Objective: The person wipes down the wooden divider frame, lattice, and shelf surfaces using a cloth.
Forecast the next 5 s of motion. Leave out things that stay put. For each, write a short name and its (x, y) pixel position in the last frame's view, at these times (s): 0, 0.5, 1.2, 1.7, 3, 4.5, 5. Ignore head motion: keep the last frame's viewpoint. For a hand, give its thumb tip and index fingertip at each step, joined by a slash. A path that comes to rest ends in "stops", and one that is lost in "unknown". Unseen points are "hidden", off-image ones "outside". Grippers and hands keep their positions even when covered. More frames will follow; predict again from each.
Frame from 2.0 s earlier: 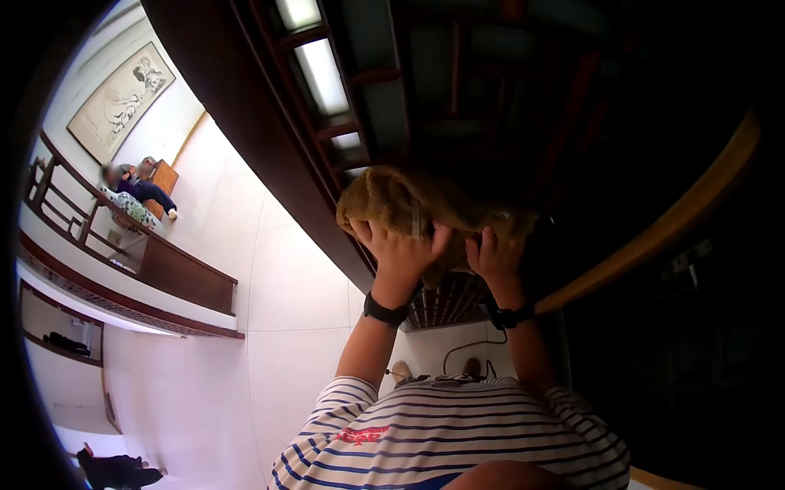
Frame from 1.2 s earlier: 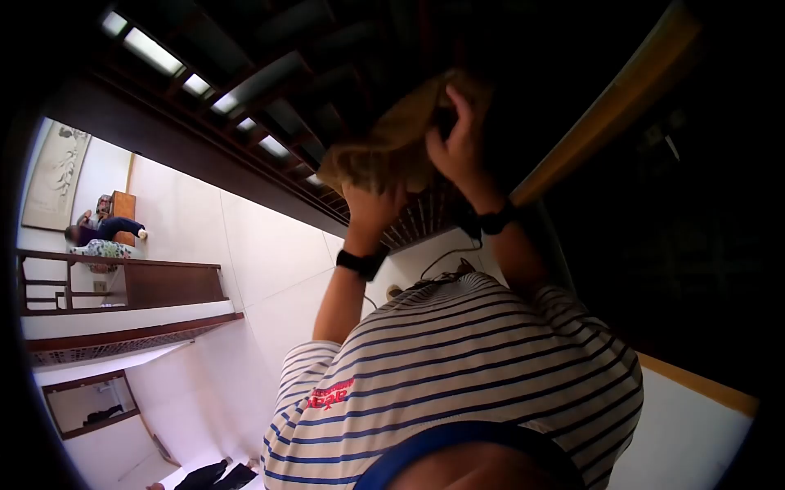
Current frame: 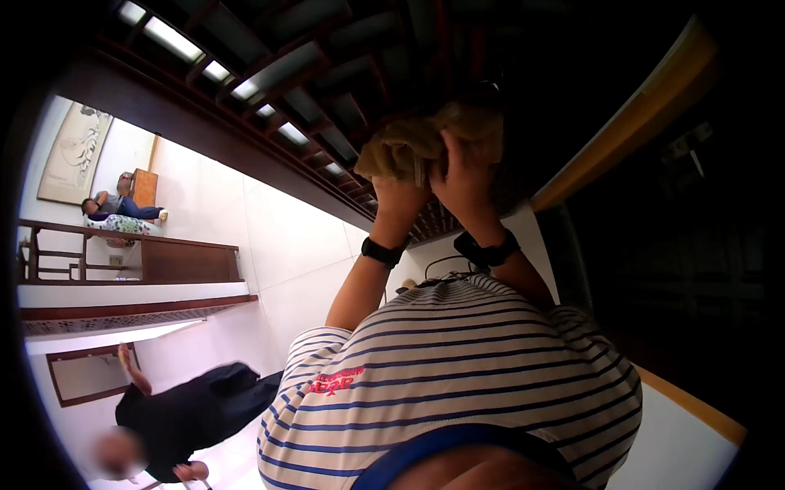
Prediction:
brown cloth: (423, 141) (406, 108) (415, 166) (309, 155) (333, 211) (376, 176) (397, 188)
left hand: (427, 161)/(420, 139) (420, 154)/(416, 130) (418, 214)/(413, 190) (315, 178)/(282, 161) (339, 217)/(327, 207) (391, 179)/(366, 163) (418, 188)/(399, 174)
right hand: (440, 156)/(448, 128) (406, 98)/(411, 58) (401, 160)/(407, 137) (363, 152)/(385, 112) (349, 212)/(350, 180) (391, 169)/(387, 146) (415, 179)/(406, 159)

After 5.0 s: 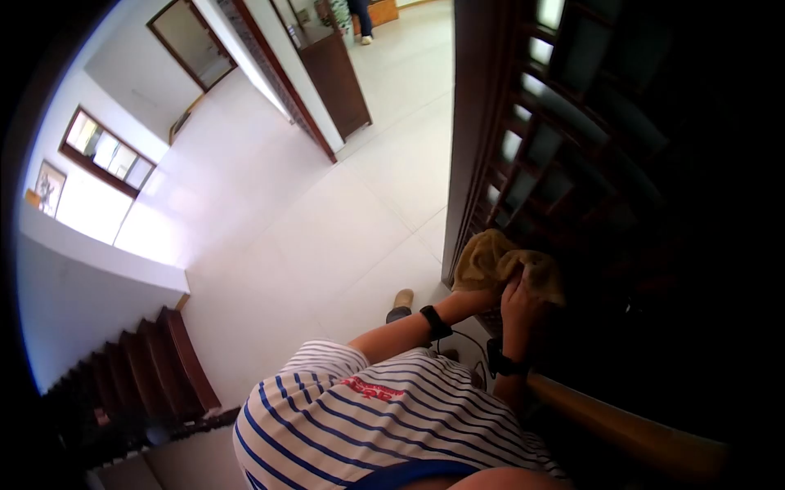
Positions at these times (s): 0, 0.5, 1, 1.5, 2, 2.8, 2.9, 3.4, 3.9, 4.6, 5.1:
brown cloth: (503, 263) (528, 233) (546, 226) (555, 227) (557, 225) (546, 243) (540, 250) (522, 260) (495, 260) (506, 183) (488, 199)
left hand: (511, 284)/(517, 259) (544, 272)/(556, 231) (553, 264)/(566, 212) (555, 255)/(575, 220) (553, 238)/(574, 204) (539, 259)/(557, 219) (538, 263)/(558, 230) (517, 271)/(534, 249) (502, 267)/(514, 231) (489, 185)/(488, 149) (474, 192)/(471, 160)
right hand: (519, 277)/(534, 259) (522, 303)/(573, 301) (525, 274)/(562, 271) (527, 272)/(565, 274) (546, 237)/(595, 222) (540, 248)/(571, 243) (534, 253)/(567, 247) (520, 266)/(548, 265) (520, 283)/(561, 285) (526, 194)/(550, 184) (497, 221)/(512, 216)

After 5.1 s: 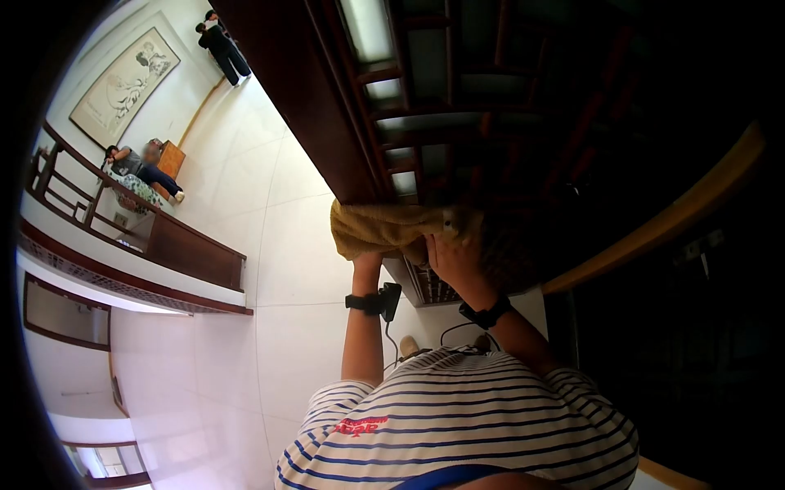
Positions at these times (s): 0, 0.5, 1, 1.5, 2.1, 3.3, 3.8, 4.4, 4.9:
brown cloth: (405, 228) (409, 250) (409, 256) (396, 278) (461, 213) (439, 229) (449, 219) (424, 226) (437, 257)
left hand: (387, 233)/(360, 213) (397, 256)/(377, 239) (400, 260)/(386, 240) (378, 289)/(375, 279) (423, 236)/(409, 203) (444, 224)/(420, 194) (434, 221)/(430, 194) (429, 228)/(424, 213) (429, 270)/(437, 259)
right hand: (430, 236)/(436, 221) (434, 266)/(428, 247) (431, 275)/(425, 255) (440, 276)/(439, 257) (498, 209)/(529, 168) (494, 251)/(514, 226) (498, 218)/(518, 186) (440, 218)/(434, 198) (463, 257)/(460, 243)

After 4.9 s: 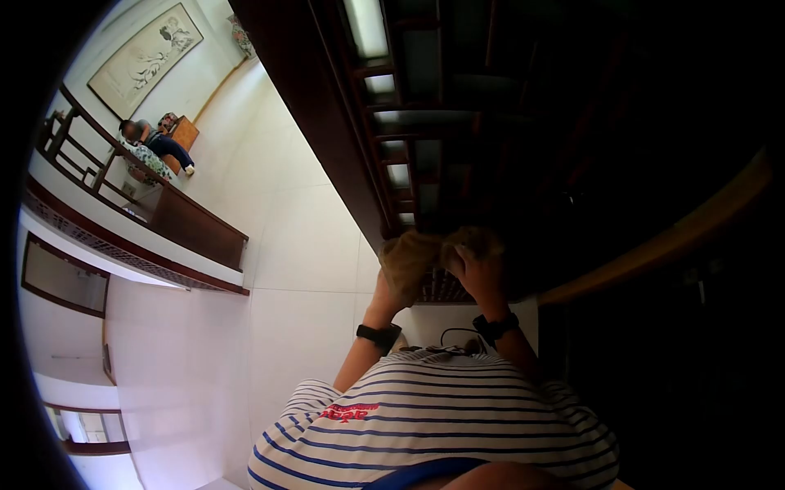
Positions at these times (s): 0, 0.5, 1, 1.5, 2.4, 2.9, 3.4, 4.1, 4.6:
brown cloth: (432, 252) (459, 226) (461, 218) (463, 239) (454, 197) (456, 222) (444, 263) (484, 194) (469, 221)
left hand: (422, 264)/(430, 254) (423, 241)/(412, 212) (438, 230)/(429, 208) (438, 257)/(426, 236) (443, 220)/(436, 191) (447, 234)/(439, 213) (442, 269)/(435, 251) (451, 208)/(442, 184) (461, 219)/(447, 203)
right hand: (457, 256)/(456, 242) (492, 219)/(531, 197) (463, 209)/(496, 180) (469, 230)/(485, 213) (484, 201)/(500, 179) (471, 224)/(483, 202) (446, 277)/(456, 255) (498, 205)/(514, 177) (483, 220)/(499, 200)

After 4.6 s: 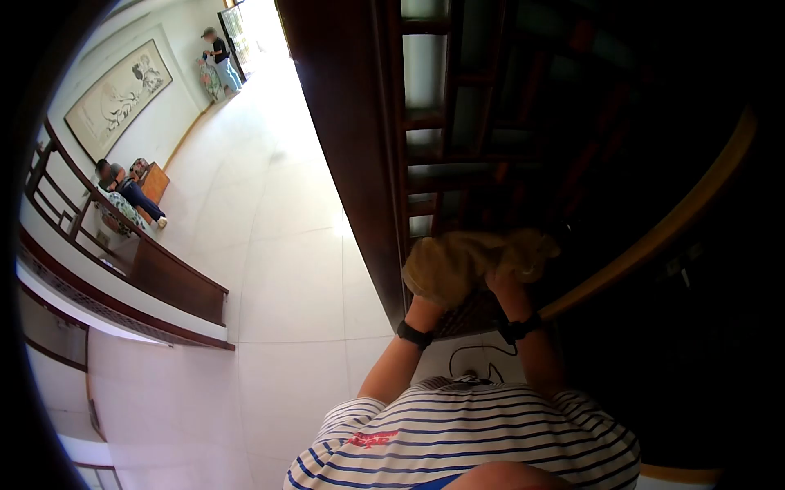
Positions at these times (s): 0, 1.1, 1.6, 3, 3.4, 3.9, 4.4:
brown cloth: (476, 260) (463, 306) (493, 242) (479, 321) (460, 319) (470, 329) (494, 240)
left hand: (472, 260)/(458, 247) (459, 315)/(458, 298) (467, 267)/(457, 235) (467, 360)/(467, 323) (455, 361)/(459, 328) (411, 356)/(426, 338) (419, 277)/(431, 243)
right hand: (485, 256)/(499, 236) (487, 301)/(487, 293) (512, 249)/(519, 238) (507, 299)/(513, 289) (499, 304)/(498, 290) (557, 326)/(546, 299) (609, 300)/(608, 258)

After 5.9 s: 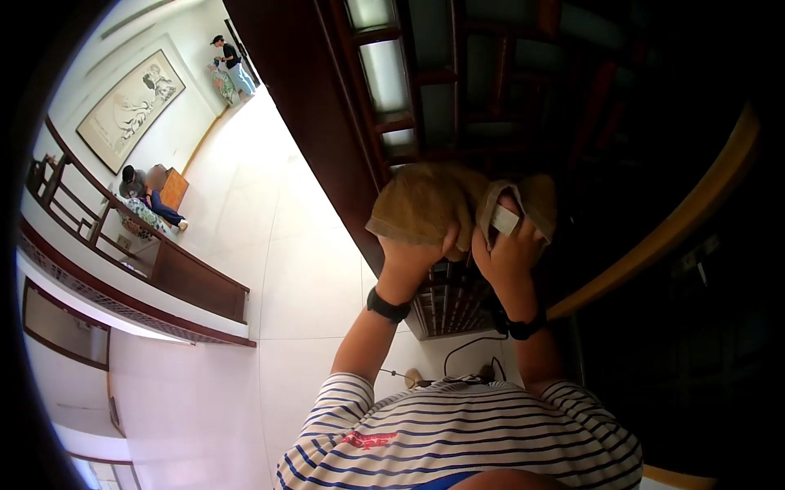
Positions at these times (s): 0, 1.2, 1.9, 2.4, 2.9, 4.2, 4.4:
brown cloth: (454, 206) (454, 254) (453, 271) (453, 273) (441, 266) (449, 260) (400, 252)
left hand: (451, 217)/(435, 187) (453, 264)/(448, 248) (456, 284)/(450, 268) (456, 288)/(452, 271) (458, 278)/(455, 258) (446, 279)/(450, 262) (398, 279)/(388, 255)
right hand: (477, 226)/(495, 196) (471, 260)/(484, 239) (467, 274)/(480, 254) (468, 275)/(480, 256) (471, 271)/(487, 243) (471, 256)/(480, 241) (444, 274)/(452, 251)

